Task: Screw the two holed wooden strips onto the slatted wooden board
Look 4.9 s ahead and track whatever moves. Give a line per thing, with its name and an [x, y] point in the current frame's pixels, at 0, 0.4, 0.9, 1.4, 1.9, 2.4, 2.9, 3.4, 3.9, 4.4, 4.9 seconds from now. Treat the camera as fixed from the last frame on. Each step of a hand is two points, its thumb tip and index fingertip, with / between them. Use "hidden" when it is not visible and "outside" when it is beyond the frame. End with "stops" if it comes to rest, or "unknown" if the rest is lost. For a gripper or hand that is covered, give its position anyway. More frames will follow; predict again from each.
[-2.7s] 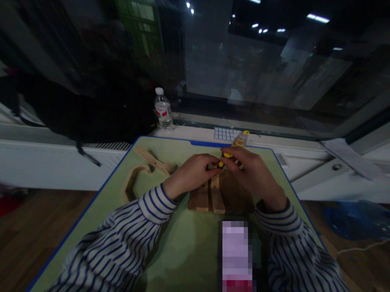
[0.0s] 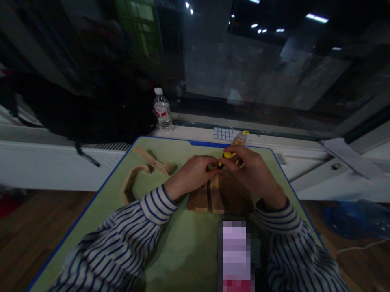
left hand: [220, 170]/[221, 168] [218, 171]/[221, 169] [220, 170]/[220, 168] [219, 170]/[221, 168] [220, 170]/[220, 169] [222, 171]/[220, 168] [219, 169]/[221, 168] [219, 169]/[220, 166] [212, 163]/[216, 163] [211, 168]/[216, 163] [218, 168]/[218, 166]
right hand: [223, 161]/[223, 152] [225, 162]/[219, 151] [221, 164]/[222, 153] [222, 162]/[219, 152] [223, 164]/[219, 148] [223, 161]/[220, 153] [225, 163]/[219, 149] [225, 163]/[218, 151] [221, 160]/[214, 150] [218, 158]/[217, 152] [218, 159]/[218, 152]

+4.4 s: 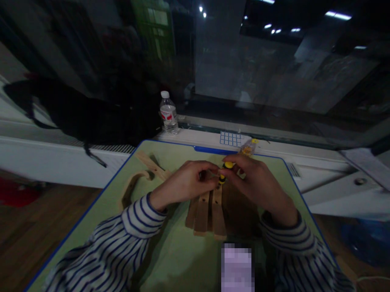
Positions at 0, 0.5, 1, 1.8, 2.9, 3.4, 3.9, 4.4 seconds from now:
left hand: [214, 181]/[221, 176] [223, 182]/[223, 179] stops
right hand: [222, 172]/[222, 165] [222, 174]/[223, 165] [229, 173]/[218, 163] [226, 175]/[224, 168] [225, 174]/[222, 166] [230, 176]/[220, 165] [227, 178]/[225, 166] [229, 174]/[222, 164]

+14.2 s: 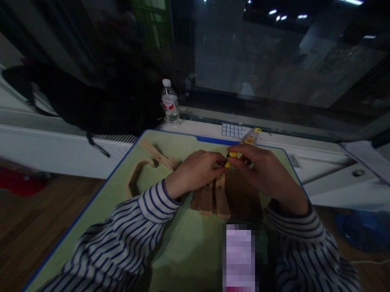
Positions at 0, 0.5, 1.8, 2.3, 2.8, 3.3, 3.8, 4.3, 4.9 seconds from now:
left hand: [226, 169]/[226, 166] [226, 169]/[225, 169] [225, 169]/[225, 169] [227, 172]/[225, 167] [223, 171]/[222, 174] [227, 172]/[225, 167] [224, 170]/[224, 172] [225, 171]/[225, 168] [225, 171]/[223, 170]

